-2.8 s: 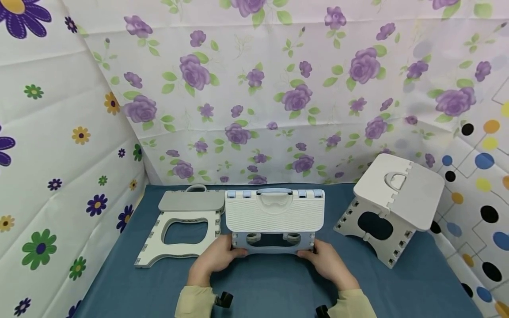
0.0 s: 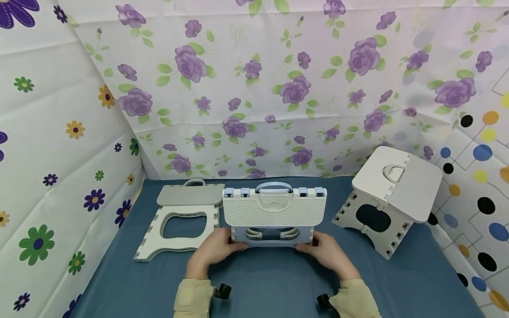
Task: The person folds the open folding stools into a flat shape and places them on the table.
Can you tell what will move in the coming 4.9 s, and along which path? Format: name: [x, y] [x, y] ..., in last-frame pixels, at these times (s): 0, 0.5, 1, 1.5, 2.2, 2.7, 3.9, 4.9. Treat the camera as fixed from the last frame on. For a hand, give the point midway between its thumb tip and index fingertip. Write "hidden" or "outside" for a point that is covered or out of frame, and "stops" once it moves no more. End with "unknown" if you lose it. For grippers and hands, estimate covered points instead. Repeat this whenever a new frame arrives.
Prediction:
light blue folding stool with white seat: [274, 216] [273, 217] [274, 217] [274, 218] [274, 219] [274, 218] [266, 206] [262, 214]
left hand: [244, 239] [234, 233] [240, 227] [243, 234] [242, 236] [242, 236] [237, 231] [230, 227]

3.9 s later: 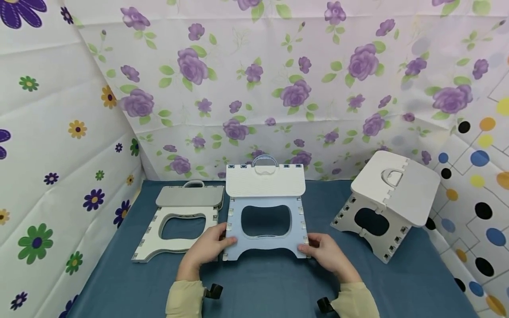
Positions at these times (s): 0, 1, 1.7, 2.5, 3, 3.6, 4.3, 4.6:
light blue folding stool with white seat: [266, 208] [261, 217] [261, 219] stops
left hand: [235, 233] [229, 229] [229, 230] [220, 217] stops
right hand: [294, 239] [292, 237] [291, 236] [291, 237] [293, 236] [298, 229] [391, 224] [415, 230]

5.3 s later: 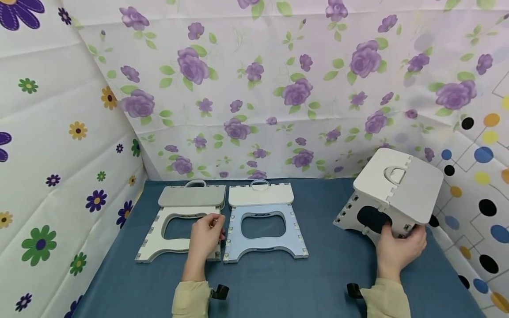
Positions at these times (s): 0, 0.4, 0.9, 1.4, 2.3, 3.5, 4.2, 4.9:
gray folding stool with white and gray seat: [389, 201] [389, 201] [389, 201] [389, 201] [381, 199] [375, 199] [372, 200] [360, 203]
right hand: [395, 215] [394, 217] [397, 216] [395, 217] [392, 218] [386, 221] [387, 218] [382, 217]

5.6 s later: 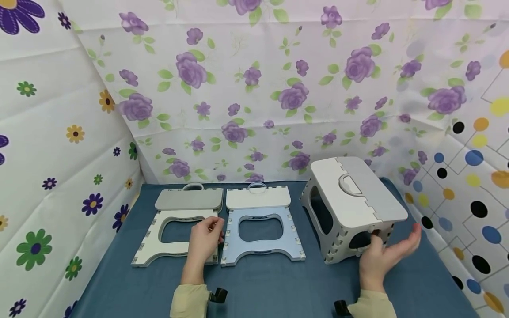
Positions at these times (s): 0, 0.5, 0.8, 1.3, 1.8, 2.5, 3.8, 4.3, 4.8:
left hand: [222, 219] [222, 218] [223, 218] [222, 217] [223, 219] [234, 218] [300, 218] [320, 225] [322, 233]
right hand: [390, 228] [345, 227] [346, 226] [350, 226] [363, 225] [375, 223] [379, 221] [381, 219] [377, 230]

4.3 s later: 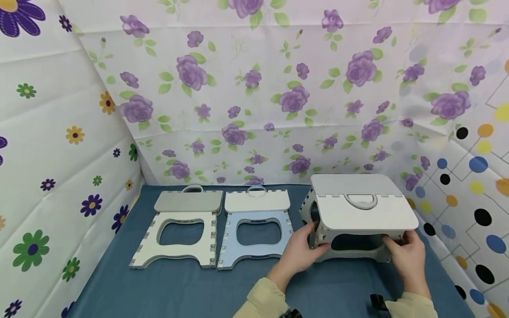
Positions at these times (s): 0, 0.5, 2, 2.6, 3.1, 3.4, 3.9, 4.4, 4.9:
left hand: [320, 230] [321, 238] [320, 245] stops
right hand: [382, 225] [377, 236] [368, 241] stops

